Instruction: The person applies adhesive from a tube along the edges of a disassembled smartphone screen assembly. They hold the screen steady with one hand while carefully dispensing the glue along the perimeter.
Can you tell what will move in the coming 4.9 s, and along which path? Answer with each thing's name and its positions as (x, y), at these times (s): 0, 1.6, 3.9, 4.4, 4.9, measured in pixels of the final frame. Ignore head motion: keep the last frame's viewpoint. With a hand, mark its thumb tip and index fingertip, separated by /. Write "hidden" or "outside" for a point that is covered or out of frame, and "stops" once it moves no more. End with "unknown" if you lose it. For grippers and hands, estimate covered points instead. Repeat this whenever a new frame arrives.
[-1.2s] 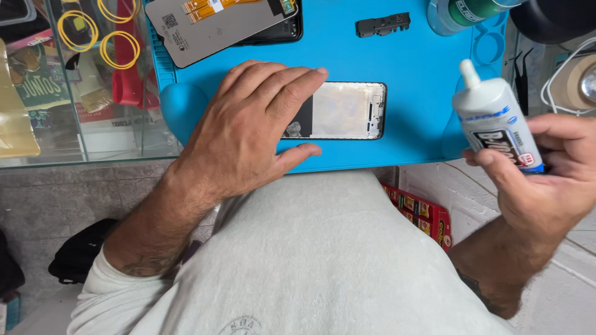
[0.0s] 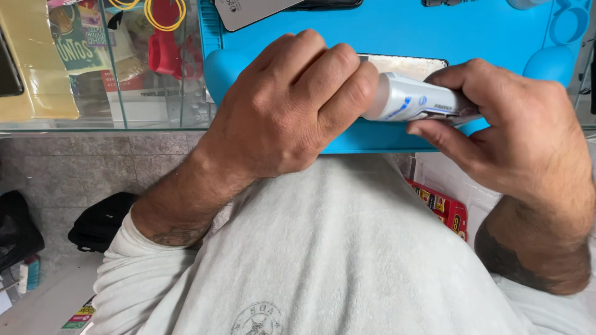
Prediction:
white B-7000 glue tube: (424, 100) (556, 156) hidden hidden hidden
left hand: (349, 78)/(356, 74) (315, 139)/(304, 27) (305, 110)/(301, 49) (295, 92)/(297, 45) (317, 143)/(304, 34)
right hand: (418, 128)/(442, 87) (560, 162)/(565, 163) unknown

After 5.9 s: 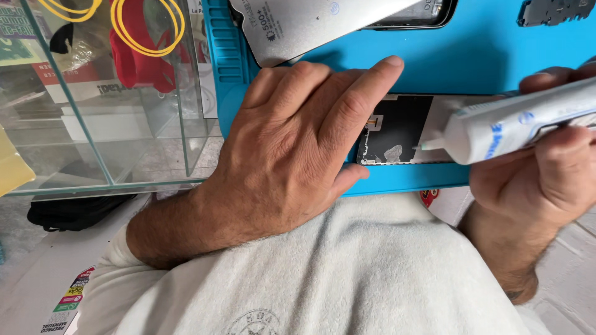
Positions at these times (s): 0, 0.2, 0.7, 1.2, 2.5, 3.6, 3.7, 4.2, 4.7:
white B-7000 glue tube: (526, 123) (512, 102) (489, 90) (484, 97) (480, 103) hidden hidden outside outside
silver and black smartphone frame: (424, 126) (424, 126) (424, 126) (424, 126) (424, 126) (445, 125) (452, 128) (454, 141) (399, 120)
left hand: (365, 185)/(392, 69) (367, 185)/(395, 64) (367, 187)/(395, 63) (376, 186)/(393, 58) (378, 194)/(393, 57) (406, 150)/(482, 71) (413, 131)/(496, 78) (480, 99)/(517, 101) (547, 102)/(521, 131)
right hand: (585, 125)/(587, 86) (563, 118)/(561, 80) (519, 100)/(495, 72) (511, 106)/(492, 75) (505, 114)/(483, 89) outside outside outside outside

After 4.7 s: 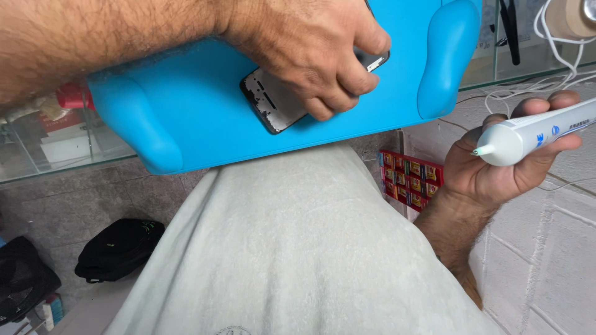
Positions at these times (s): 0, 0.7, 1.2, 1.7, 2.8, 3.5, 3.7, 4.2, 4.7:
white B-7000 glue tube: (538, 133) (512, 102) (472, 95) (471, 89) (482, 100) (480, 100) (481, 102) stops
silver and black smartphone frame: (284, 98) (312, 60) (312, 53) (312, 55) (313, 59) stops
left hand: (359, 40)/(370, 76) (308, 137)/(270, 27) (303, 90)/(267, 37) (301, 93)/(267, 37) (304, 99)/(267, 43) stops
right hand: (570, 148)/(560, 110) (502, 118)/(551, 90) (457, 107)/(497, 90) (457, 101)/(499, 82) (472, 111)/(538, 96) (468, 112)/(532, 93) (469, 114)/(534, 97) (476, 117)/(549, 102) (473, 117)/(539, 100)

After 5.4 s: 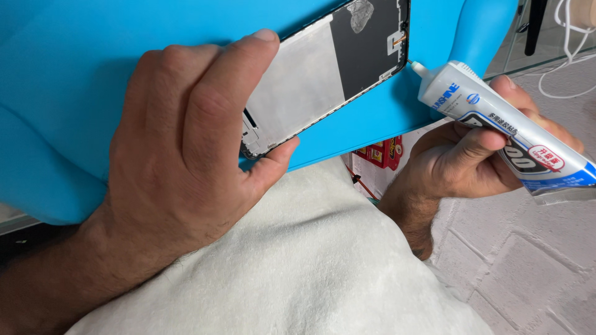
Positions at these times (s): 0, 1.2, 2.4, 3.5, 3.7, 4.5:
left hand: (298, 122)/(257, 55) (298, 124)/(256, 57) (295, 128)/(251, 50) (296, 127)/(258, 45) (296, 134)/(255, 44) (301, 125)/(254, 60)
right hand: (493, 142)/(564, 132) (495, 144)/(570, 133) (500, 147)/(539, 131) (499, 142)/(538, 125) (501, 144)/(533, 127) (500, 150)/(526, 131)

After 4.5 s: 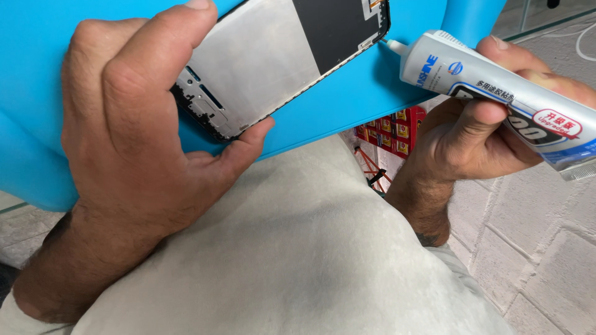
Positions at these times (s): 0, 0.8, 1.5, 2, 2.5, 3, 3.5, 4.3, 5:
white B-7000 glue tube: (502, 100) (498, 102) (497, 101) (501, 102) (532, 79) (561, 16) (519, 8) outside (569, 68)
silver and black smartphone frame: (279, 47) (280, 49) (278, 49) (279, 49) (277, 49) (274, 45) (271, 38) (270, 37) (179, 71)
left hand: (274, 106)/(190, 31) (276, 107)/(190, 33) (275, 105)/(192, 35) (275, 104)/(191, 35) (269, 106)/(188, 23) (280, 112)/(188, 22) (278, 113)/(192, 23) (277, 109)/(194, 24) (415, 133)/(385, 11)
right hand: (491, 117)/(529, 93) (484, 119)/(530, 95) (485, 119)/(527, 96) (489, 119)/(530, 95) (553, 116)/(581, 70) outside (536, 49)/outside (521, 31)/outside outside

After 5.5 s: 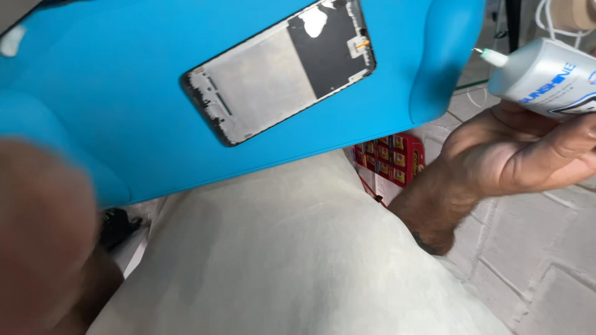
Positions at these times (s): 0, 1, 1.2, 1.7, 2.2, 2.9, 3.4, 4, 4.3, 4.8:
white B-7000 glue tube: (549, 79) (456, 50) (454, 49) (452, 48) (449, 40) (450, 32) (449, 30) (441, 24) (441, 21) (442, 17)
silver and black smartphone frame: (279, 70) (293, 72) stops
left hand: (100, 222)/(76, 234) (272, 156)/(197, 56) (271, 155)/(197, 57) (271, 156)/(198, 57) (270, 158)/(199, 59) (269, 157)/(197, 61) (266, 157)/(197, 59) (260, 152)/(196, 61) stops
right hand: (592, 133)/outside (452, 65)/(480, 33) (450, 65)/(484, 35) (448, 62)/(478, 32) (445, 57)/(471, 21) (454, 53)/(484, 11) (455, 54)/(488, 12) (445, 42)/outside (449, 37)/outside (450, 31)/outside

